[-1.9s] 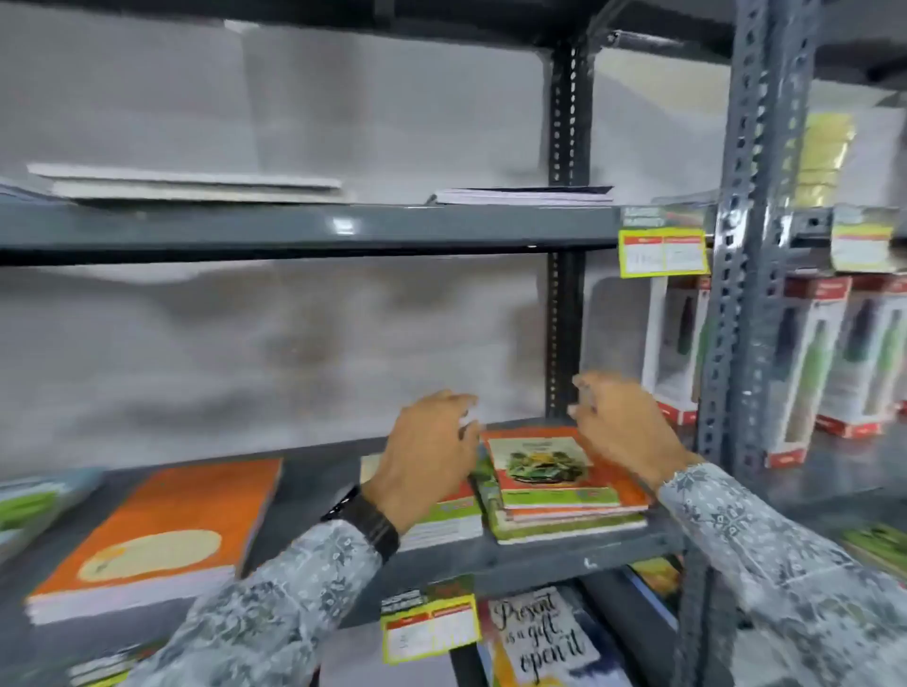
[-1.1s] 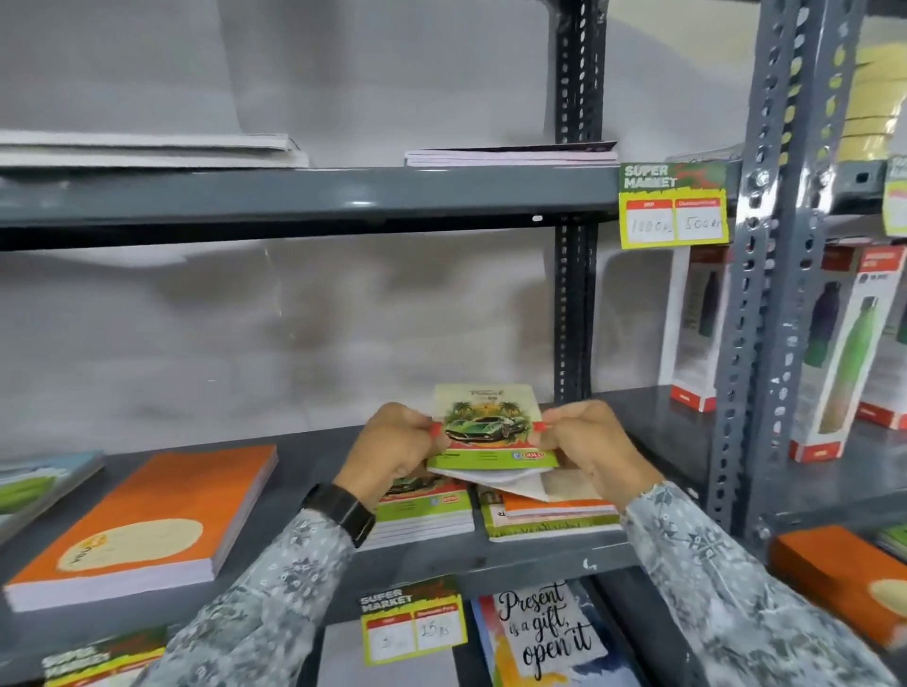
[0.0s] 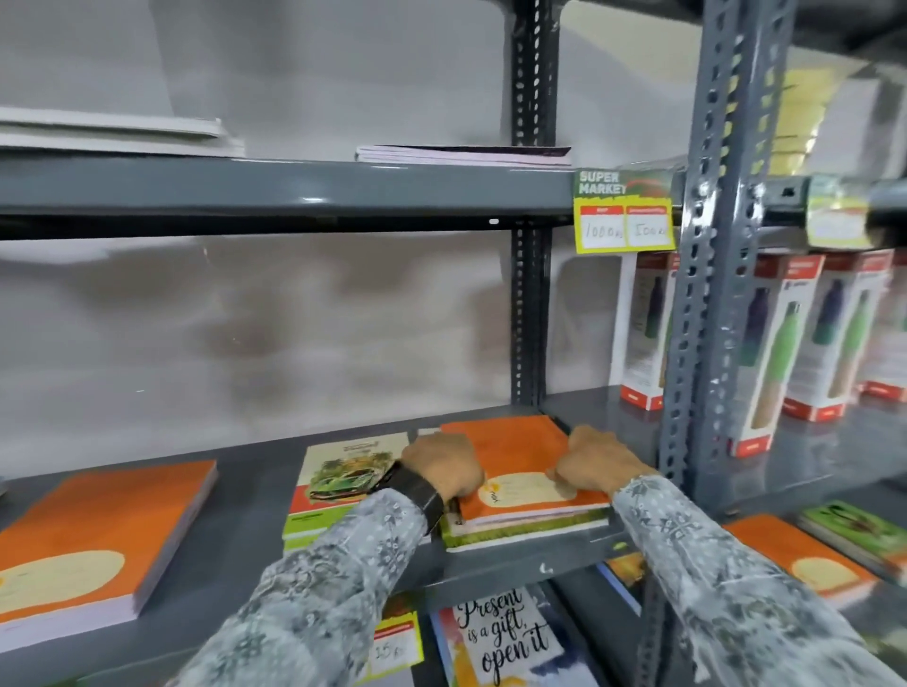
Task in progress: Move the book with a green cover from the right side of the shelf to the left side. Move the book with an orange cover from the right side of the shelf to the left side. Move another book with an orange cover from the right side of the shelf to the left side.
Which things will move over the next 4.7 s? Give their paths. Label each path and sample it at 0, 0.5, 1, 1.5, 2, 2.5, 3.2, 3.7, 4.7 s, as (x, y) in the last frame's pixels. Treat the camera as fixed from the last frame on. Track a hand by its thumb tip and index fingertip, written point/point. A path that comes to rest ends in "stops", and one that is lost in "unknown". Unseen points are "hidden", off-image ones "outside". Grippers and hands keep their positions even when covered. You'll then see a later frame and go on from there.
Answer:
orange notebook with oval label: (516, 462) (526, 455) (245, 401) (13, 528) (78, 530) stops
orange notebook with oval label: hidden hidden (503, 457) (503, 457) (503, 457) (503, 457) (521, 457) (511, 406) outside
left hand: (479, 472)/(460, 481) (477, 452)/(476, 450) (205, 417)/(204, 399) outside (32, 474)/(50, 460) (427, 433)/(438, 433) (489, 455)/(485, 448) (457, 436)/(461, 436) outside
right hand: (570, 486)/(576, 473) (549, 484)/(576, 459) (322, 440)/(356, 412) (91, 547)/(138, 519) (168, 467)/(209, 424) (532, 424)/(528, 420) (547, 456)/(563, 452) (566, 409)/(566, 393) outside

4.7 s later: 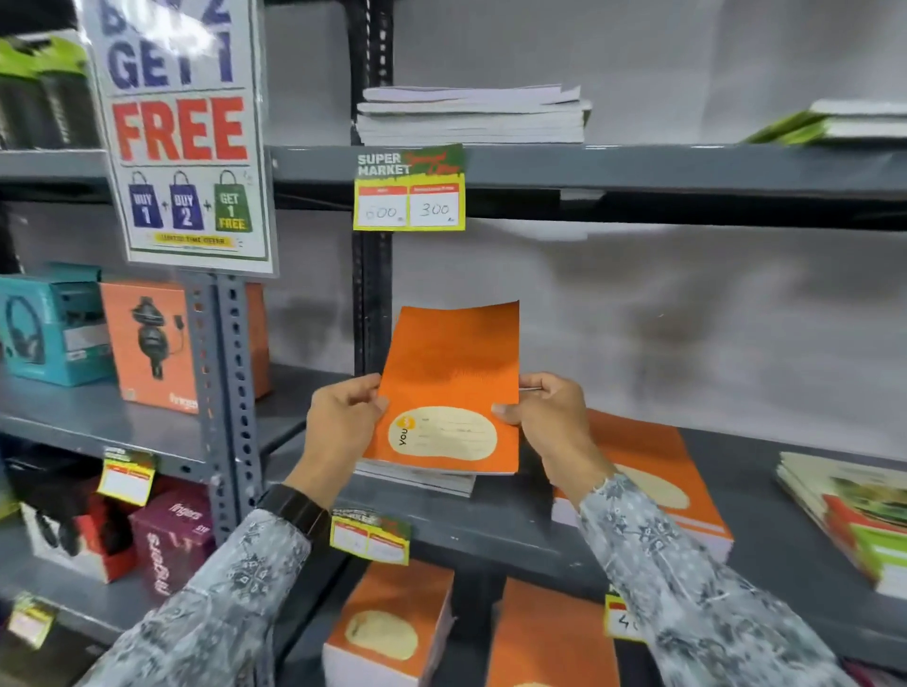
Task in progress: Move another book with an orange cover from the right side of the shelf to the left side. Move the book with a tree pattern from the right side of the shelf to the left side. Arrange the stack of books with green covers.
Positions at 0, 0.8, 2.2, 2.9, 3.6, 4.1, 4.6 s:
orange notebook with oval label: (451, 390) (638, 460) (633, 466) stops
book with tree pattern cover: (283, 0) (283, 0) outside (630, 398) (423, 430) (385, 418) (385, 418)
left hand: (381, 399)/(385, 375) (597, 422)/(587, 413) outside (577, 399)/(575, 355) (364, 421)/(369, 413) (563, 367)/(570, 346) outside/(901, 495)
right hand: (494, 405)/(507, 387) (718, 460)/(731, 444) outside (737, 417)/(742, 402) (469, 433)/(482, 424) (665, 371)/(664, 338) outside

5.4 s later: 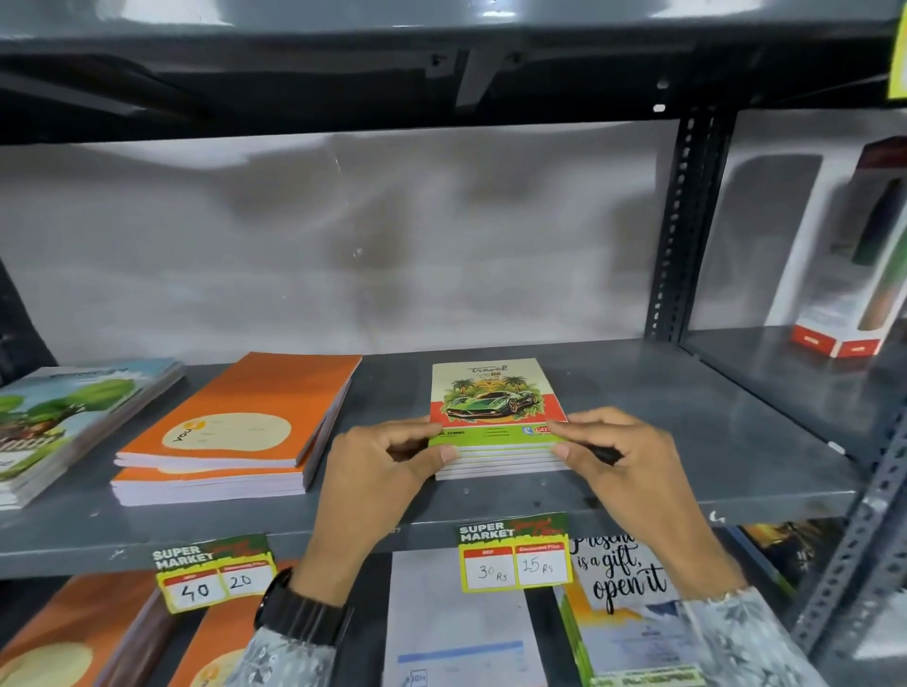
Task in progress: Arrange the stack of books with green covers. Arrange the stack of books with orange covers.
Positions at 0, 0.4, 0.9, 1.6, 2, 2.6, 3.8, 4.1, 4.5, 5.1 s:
green book with car cover: (492, 399) (494, 399) (492, 399) (493, 399) (500, 397) (537, 387) stops
orange notebook with oval label: (255, 408) (255, 408) (255, 408) (255, 408) (255, 408) (254, 405) (238, 409) (233, 412) (231, 412) (226, 415)
left hand: (452, 449)/(441, 424) (452, 449)/(439, 428) (448, 449)/(436, 428) (446, 456)/(435, 435) (450, 458)/(437, 434) (125, 464)/(133, 436) (114, 450)/(125, 443) (109, 463)/(120, 455) (109, 465)/(121, 459) (112, 468)/(116, 441)
right hand: (557, 448)/(550, 422) (561, 449)/(551, 424) (564, 448)/(560, 428) (568, 446)/(562, 429) (564, 441)/(562, 425) (266, 457)/(284, 424) (283, 458)/(292, 444) (294, 461)/(298, 446) stops

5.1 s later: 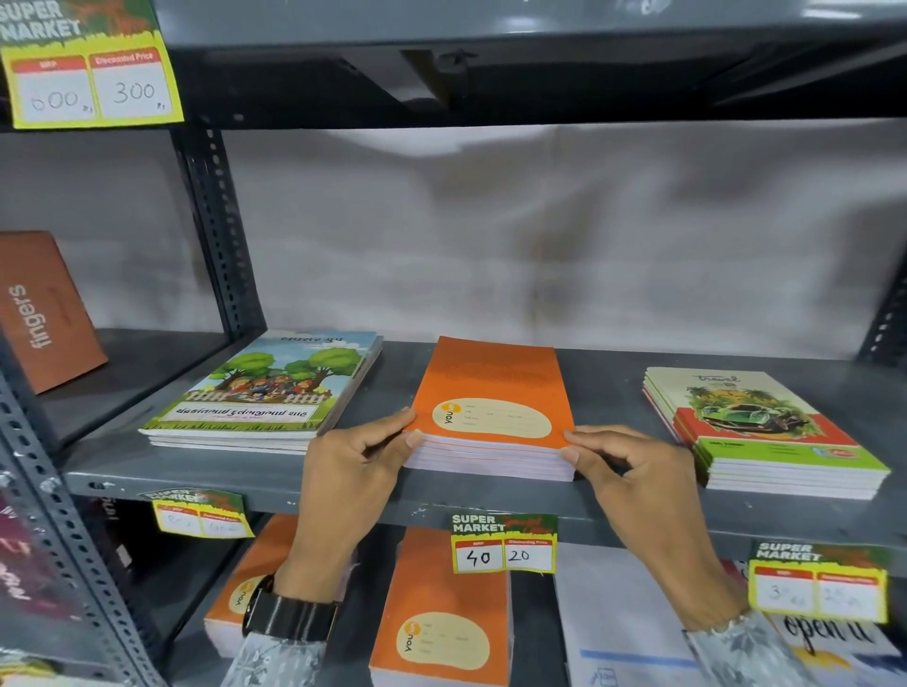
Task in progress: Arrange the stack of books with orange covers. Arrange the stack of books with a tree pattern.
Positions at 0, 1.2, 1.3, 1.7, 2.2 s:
book with tree pattern cover: (272, 381) (313, 377) stops
left hand: (416, 433)/(408, 408) (167, 429)/(167, 393) (159, 425)/(158, 393) (160, 423)/(154, 401) (160, 421)/(157, 404)
right hand: (570, 451)/(569, 434) (288, 431)/(301, 410) (290, 427)/(299, 413) (285, 436)/(300, 417) (298, 432)/(312, 420)

